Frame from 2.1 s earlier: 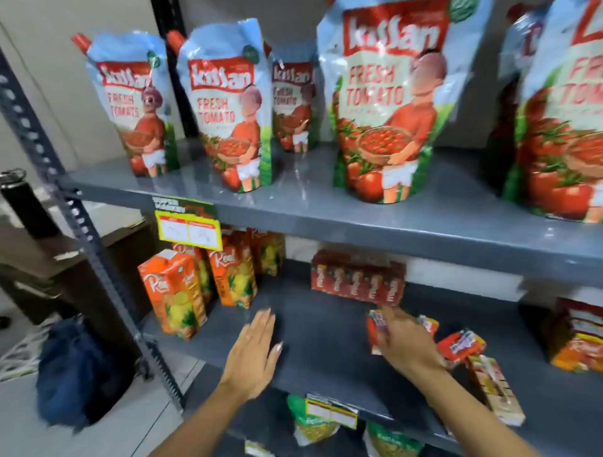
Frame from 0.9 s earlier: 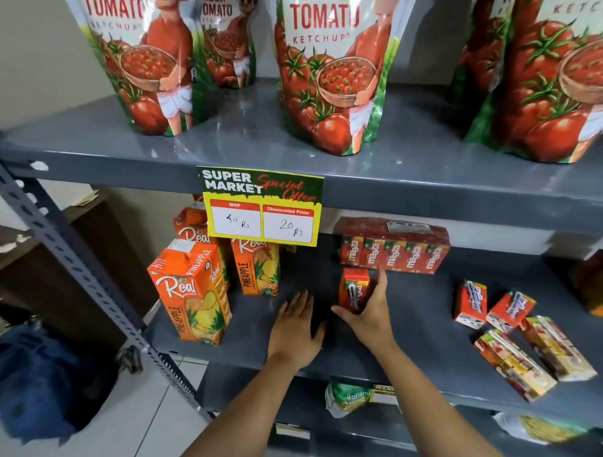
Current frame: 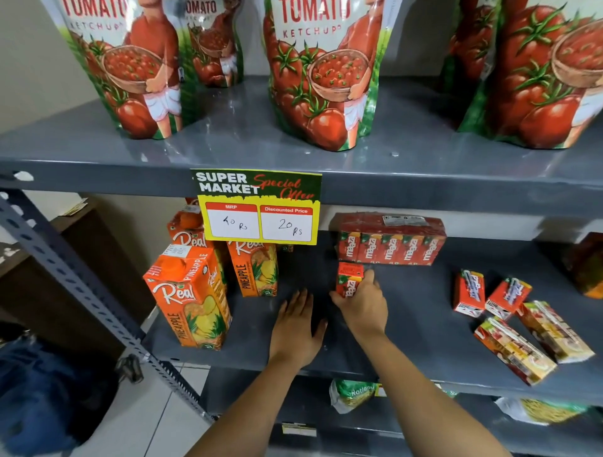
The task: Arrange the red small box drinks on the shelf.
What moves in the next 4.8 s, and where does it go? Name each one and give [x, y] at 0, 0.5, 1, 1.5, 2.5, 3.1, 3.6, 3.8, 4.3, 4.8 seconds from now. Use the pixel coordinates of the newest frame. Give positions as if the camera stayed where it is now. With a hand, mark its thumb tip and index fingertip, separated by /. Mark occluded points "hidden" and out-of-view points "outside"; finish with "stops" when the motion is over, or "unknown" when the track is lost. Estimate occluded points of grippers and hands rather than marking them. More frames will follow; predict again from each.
small red Maaza drink box: [469, 292] [469, 292] [431, 285] [387, 284] [384, 286] stops
small red Maaza drink box: [508, 298] [508, 298] [508, 298] [508, 298] [508, 298] [508, 298] [488, 282] [480, 276] [425, 286] [429, 289]
right hand: [330, 293]/[361, 279] [416, 285]/[441, 263] [424, 271]/[442, 267] [368, 294]/[395, 272] [368, 302]/[391, 282] [443, 280]/[483, 273] [488, 288]/[533, 278] [471, 276]/[508, 269] [408, 301]/[438, 286] [411, 309]/[429, 279]

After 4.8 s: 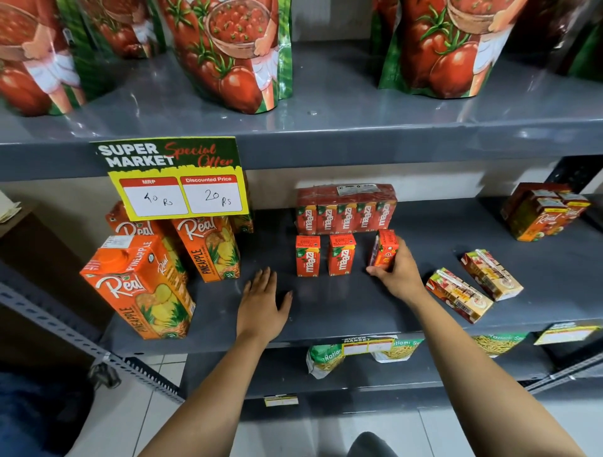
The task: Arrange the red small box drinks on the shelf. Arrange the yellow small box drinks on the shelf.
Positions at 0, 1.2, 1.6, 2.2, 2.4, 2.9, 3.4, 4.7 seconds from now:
small yellow-orange Real juice box: [459, 295] [514, 269] outside outside outside [578, 254] [564, 254] [564, 254]
small yellow-orange Real juice box: [491, 274] [491, 274] [491, 274] [491, 274] [491, 274] [491, 274] [489, 272] [579, 253]
left hand: [288, 289]/[271, 267] [422, 307]/[418, 290] [468, 283]/[449, 259] stops
right hand: [368, 271]/[383, 242] [452, 276]/[458, 279] [546, 251]/[580, 240] [560, 271]/[570, 244] [554, 273]/[563, 237] [542, 270]/[568, 256] [508, 263]/[513, 265] [592, 270]/outside

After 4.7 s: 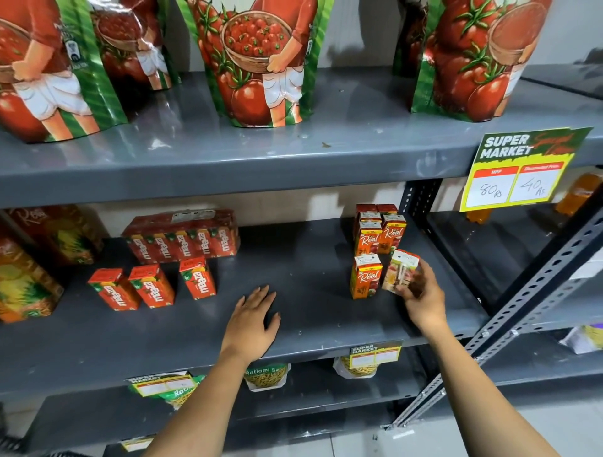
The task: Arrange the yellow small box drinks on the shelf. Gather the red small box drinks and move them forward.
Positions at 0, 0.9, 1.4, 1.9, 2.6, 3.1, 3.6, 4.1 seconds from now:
small red Maaza drink box: [114, 289] [114, 289] [114, 289] [114, 289] [114, 289] [115, 289] [122, 288] [116, 322]
small red Maaza drink box: [152, 285] [152, 285] [152, 285] [152, 285] [152, 285] [152, 285] [151, 285] [149, 319]
small red Maaza drink box: [198, 277] [198, 277] [198, 277] [198, 277] [198, 277] [191, 278] [181, 282] [182, 316]
small yellow-orange Real juice box: [366, 276] [366, 276] [363, 280] [360, 310] [378, 308] stops
small yellow-orange Real juice box: [400, 272] [400, 275] [389, 280] [389, 309] [395, 308] stops
left hand: [278, 310]/[274, 287] [378, 306]/[346, 269] [394, 310]/[355, 271] [395, 359]/[350, 301] [163, 292]/[152, 274] [89, 273]/[118, 277] [97, 269]/[128, 271] [92, 304]/[117, 302]
right hand: [399, 289]/[416, 262] [398, 300]/[402, 265] [388, 307]/[389, 268] [388, 342]/[387, 295] [299, 288]/[299, 278] [168, 261]/[176, 260] [154, 267]/[167, 262] [156, 299]/[168, 288]

